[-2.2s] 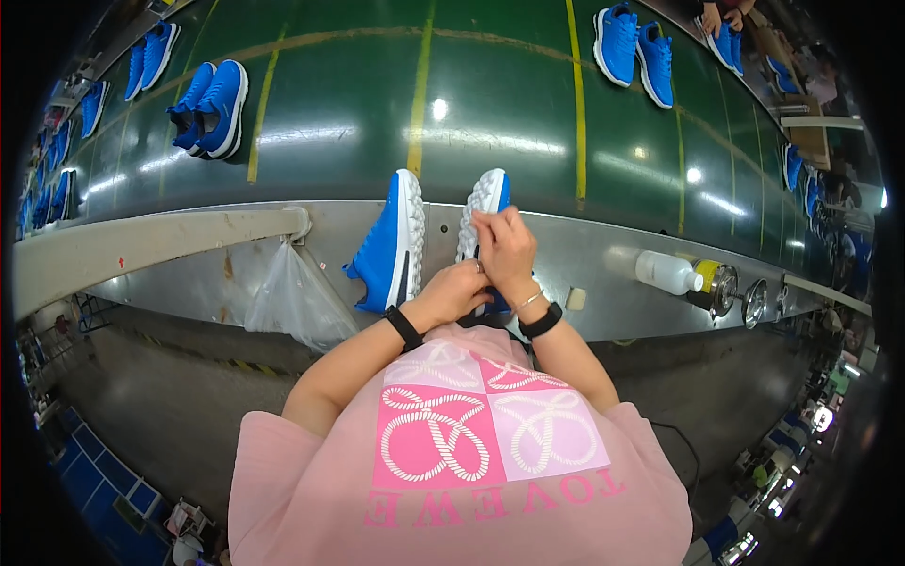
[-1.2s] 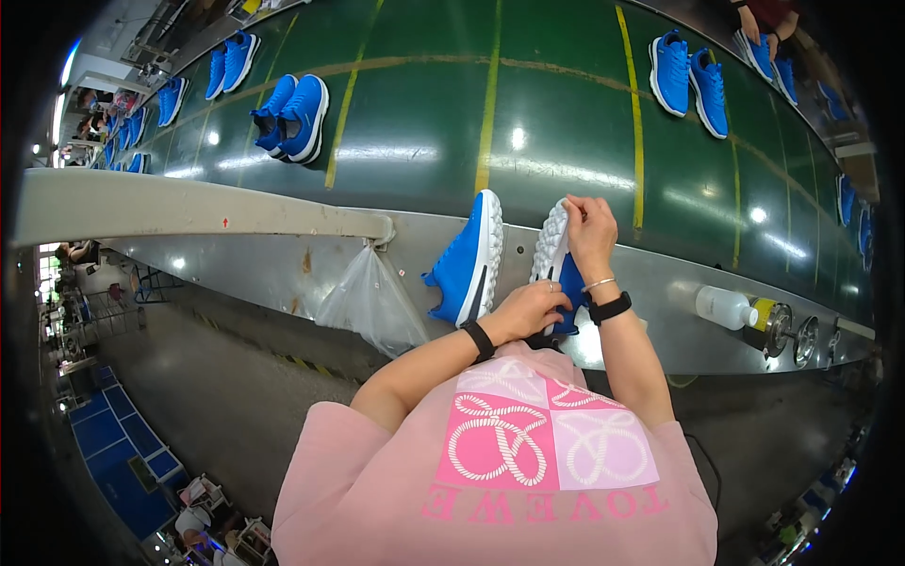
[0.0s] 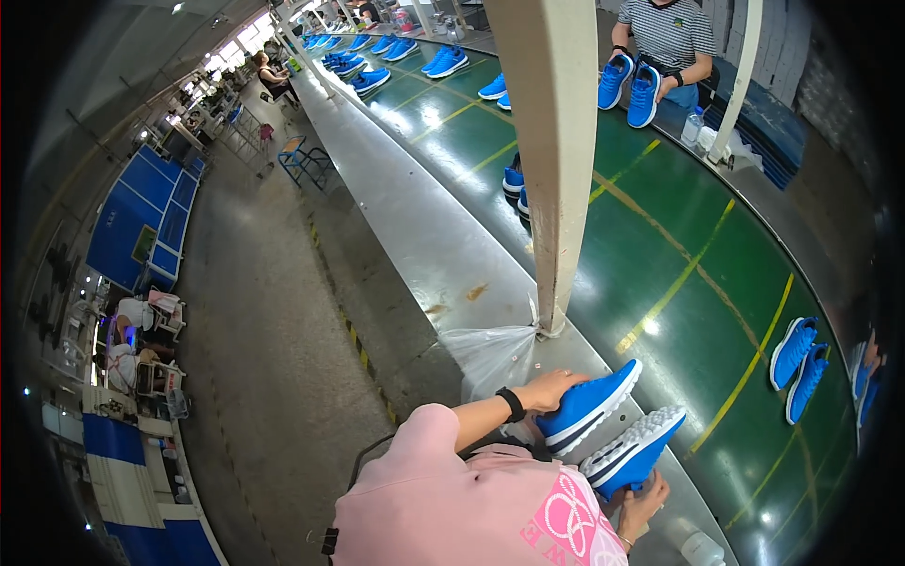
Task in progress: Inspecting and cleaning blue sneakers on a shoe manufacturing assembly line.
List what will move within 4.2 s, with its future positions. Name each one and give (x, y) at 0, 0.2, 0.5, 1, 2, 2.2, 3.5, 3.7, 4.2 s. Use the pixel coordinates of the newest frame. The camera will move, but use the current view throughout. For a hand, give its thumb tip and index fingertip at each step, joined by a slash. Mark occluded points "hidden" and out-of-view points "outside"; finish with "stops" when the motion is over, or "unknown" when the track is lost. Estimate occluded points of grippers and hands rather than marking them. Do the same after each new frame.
blue sneaker with white sole: (588, 406) (590, 411) (611, 416) (620, 412) (607, 395) stops
blue sneaker with white sole: (635, 451) (631, 451) (641, 449) (655, 440) (639, 429) (637, 436) stops
left hand: (556, 397)/(587, 380) (555, 414)/(587, 388) (587, 411)/(600, 382) (589, 432)/(608, 425) (592, 375)/(593, 374) (584, 374)/(584, 376) (580, 374)/(585, 375) (581, 374)/(585, 375) (589, 372)/(589, 373)
right hand: (636, 494)/(659, 474) (621, 482)/(650, 460) (626, 479)/(641, 466) (652, 468)/(649, 449) (646, 450)/(662, 445) stops

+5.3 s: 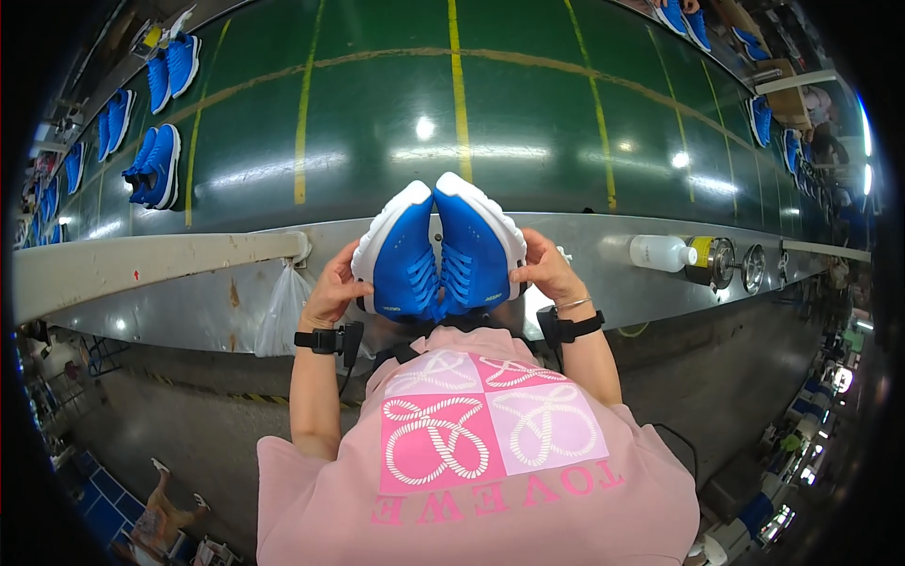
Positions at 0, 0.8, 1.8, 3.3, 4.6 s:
blue sneaker with white sole: (397, 255) (412, 240) (409, 230) (402, 331) (409, 335)
blue sneaker with white sole: (478, 248) (471, 231) (462, 233) stops
small beige eraser block: (576, 289) (576, 289) (576, 289) (422, 342) (426, 353)
left hand: (373, 289)/(375, 238) (380, 235)/(412, 233) (411, 308)/(412, 290) (395, 376)/(413, 332) (404, 374)/(422, 338)
right hand: (509, 280)/(498, 233) (491, 222)/(459, 229) (551, 273)/(559, 263) (437, 343)/(424, 336) (442, 347)/(426, 346)

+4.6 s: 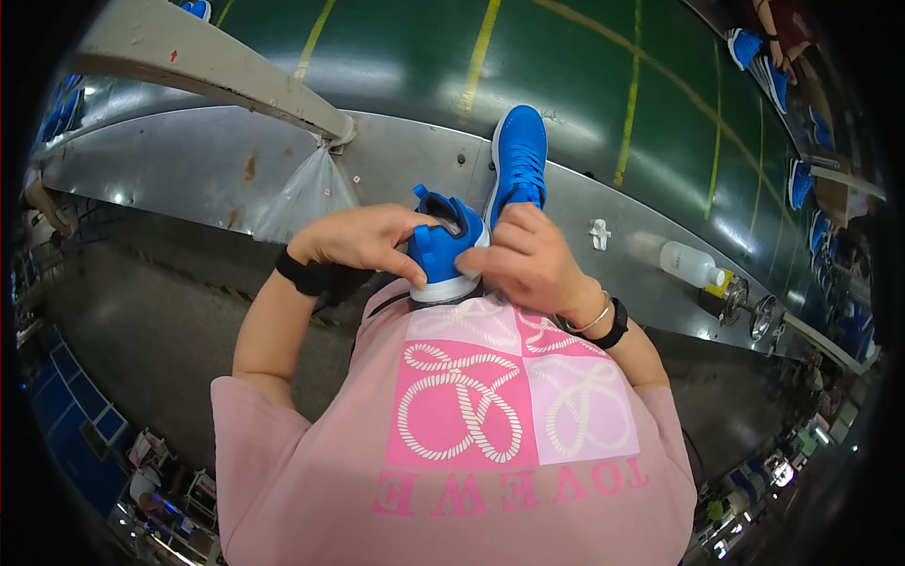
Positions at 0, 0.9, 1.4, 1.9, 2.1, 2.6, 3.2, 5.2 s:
blue sneaker with white sole: (445, 248) (419, 252) (422, 239) (443, 155) (443, 153) (441, 155) (498, 103) (526, 9)
blue sneaker with white sole: (519, 164) (519, 164) (519, 164) (508, 167) (509, 167) (508, 161) (550, 115) (552, 32)
small beige eraser block: (468, 269) (610, 209) (639, 253) (624, 257) stops
left hand: (427, 289)/(455, 257) (418, 285)/(452, 252) (449, 258)/(448, 236) (456, 230)/(455, 220) (453, 236)/(454, 223) (466, 236)/(462, 221) (405, 161)/(404, 161) unknown
right hand: (476, 272)/(463, 264) (609, 213)/(610, 199) (633, 245)/(648, 243) (505, 225)/(502, 199) (490, 230)/(488, 190) (478, 233)/(474, 203) (514, 149)/(516, 128) (486, 229)/(480, 230)

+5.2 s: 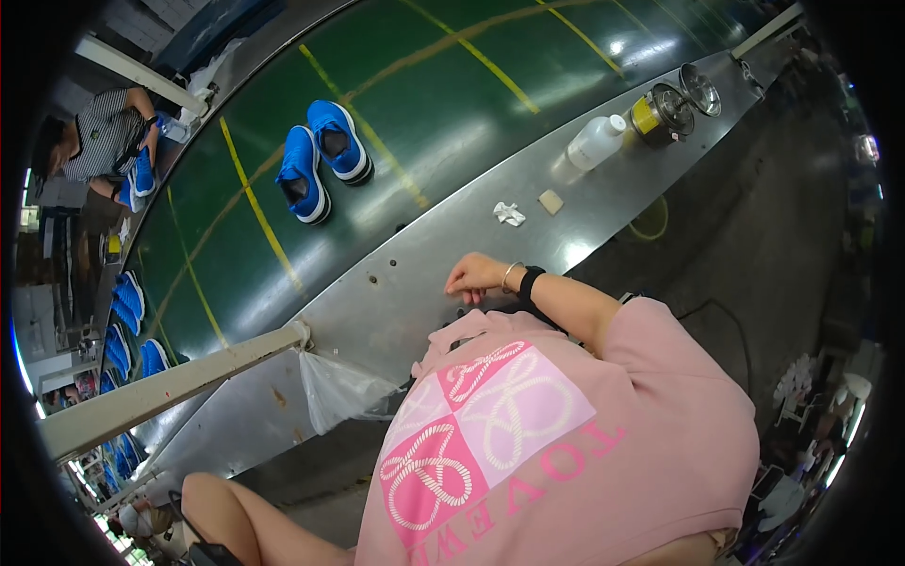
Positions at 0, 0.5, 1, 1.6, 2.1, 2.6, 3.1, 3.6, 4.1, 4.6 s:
blue sneaker with white sole: (339, 141) (339, 141) (346, 157) (402, 194) (467, 228) (500, 231) (504, 226) (499, 229) stops
small white cloth: (509, 214) (509, 214) (504, 214) (519, 194) (688, 100) (690, 107) (687, 105) (506, 189) (485, 202) (484, 209)
right hand: (453, 290)/(453, 294) (499, 231)/(499, 221) (509, 217)/(505, 210) (522, 193)/(509, 187) (689, 109)/(686, 98) (691, 106)/(691, 102) (688, 103)/(690, 100) (520, 197)/(507, 189) (500, 219)/(494, 210) (503, 221)/(496, 215)

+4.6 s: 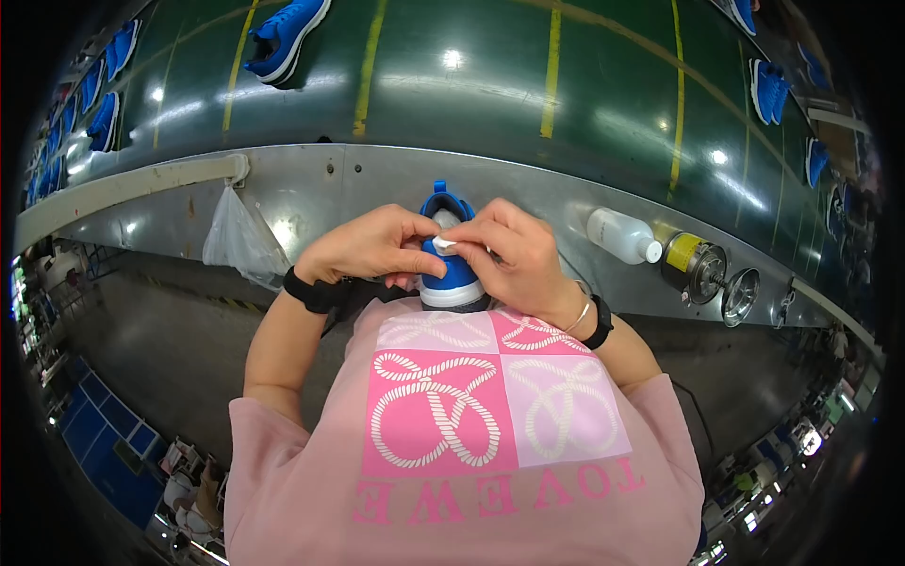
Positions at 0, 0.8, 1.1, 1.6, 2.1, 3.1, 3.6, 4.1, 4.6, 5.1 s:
blue sneaker with white sole: (450, 255) (453, 247) (452, 247) (456, 240) (459, 239) (464, 224) (465, 229) (415, 160) (273, 54) (273, 54)
small white cloth: (444, 245) (443, 237) (454, 251) (445, 230) (448, 218) (467, 244) (451, 212) (549, 168) (494, 219) (482, 204)
left hand: (444, 270)/(449, 263) (449, 279)/(449, 264) (449, 274)/(444, 263) (451, 272)/(447, 263) (457, 265)/(453, 256) (461, 257)/(458, 245) (461, 254)/(457, 242) (398, 192)/(396, 165) (300, 104)/(299, 90) (452, 55)/(458, 33)
right hand: (461, 254)/(458, 245) (455, 241)/(453, 231) (464, 248)/(464, 241) (456, 232)/(459, 229) (462, 220)/(459, 216) (475, 236)/(473, 237) (459, 208)/(459, 209) (552, 169)/(553, 167) (499, 217)/(503, 215) (483, 198)/(483, 199)

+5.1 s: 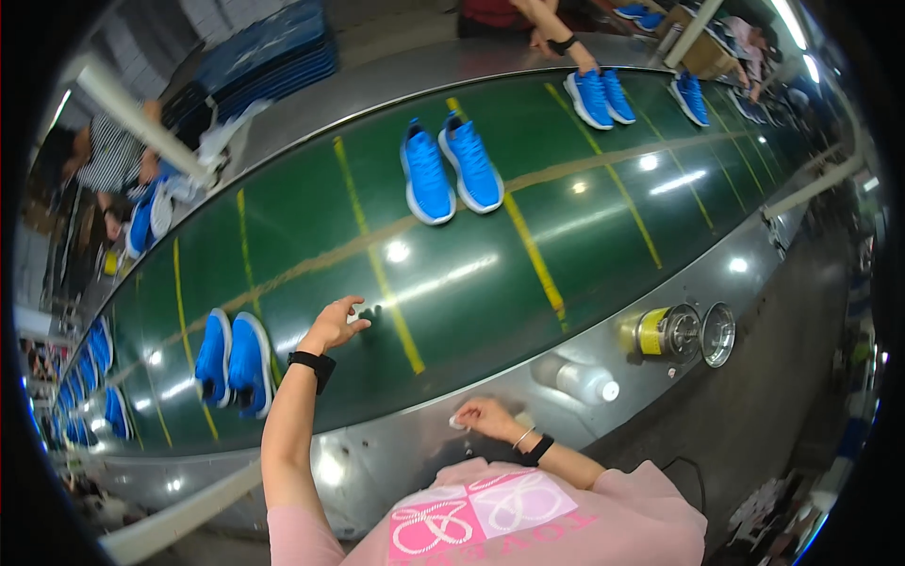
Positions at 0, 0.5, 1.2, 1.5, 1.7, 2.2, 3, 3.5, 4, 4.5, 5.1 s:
small white cloth: (458, 422) (449, 430) (447, 422) (450, 428) (480, 435) (744, 331) hidden hidden hidden hidden hidden
blue sneaker with white sole: (427, 177) (442, 180) (395, 273) (378, 386) (401, 438) (433, 454) (433, 457) (441, 447) (457, 452) (468, 446) (467, 454)
blue sneaker with white sole: (471, 166) (482, 160) (393, 230) (335, 353) (350, 430) (373, 462) (374, 463) (378, 456) (386, 464) (388, 461) (391, 453)
left hand: (366, 325)/(360, 300) (419, 174)/(430, 134) (352, 256)/(348, 225) (332, 424)/(322, 382) (360, 464)/(338, 441) (386, 480)/(394, 485) (373, 504)/(376, 496) (379, 478)/(353, 451) (384, 496)/(387, 471) (398, 504)/(397, 488) (388, 493)/(386, 470)
right hand: (456, 418)/(457, 417) (451, 430)/(450, 430) (448, 420)/(448, 417) (452, 427)/(449, 426) (483, 438)/(480, 431) (740, 338)/(748, 332) (446, 493)/(453, 450) (449, 462)/(462, 431) (469, 471)/(455, 455) (471, 463)/(461, 442) (494, 484)/(488, 456)

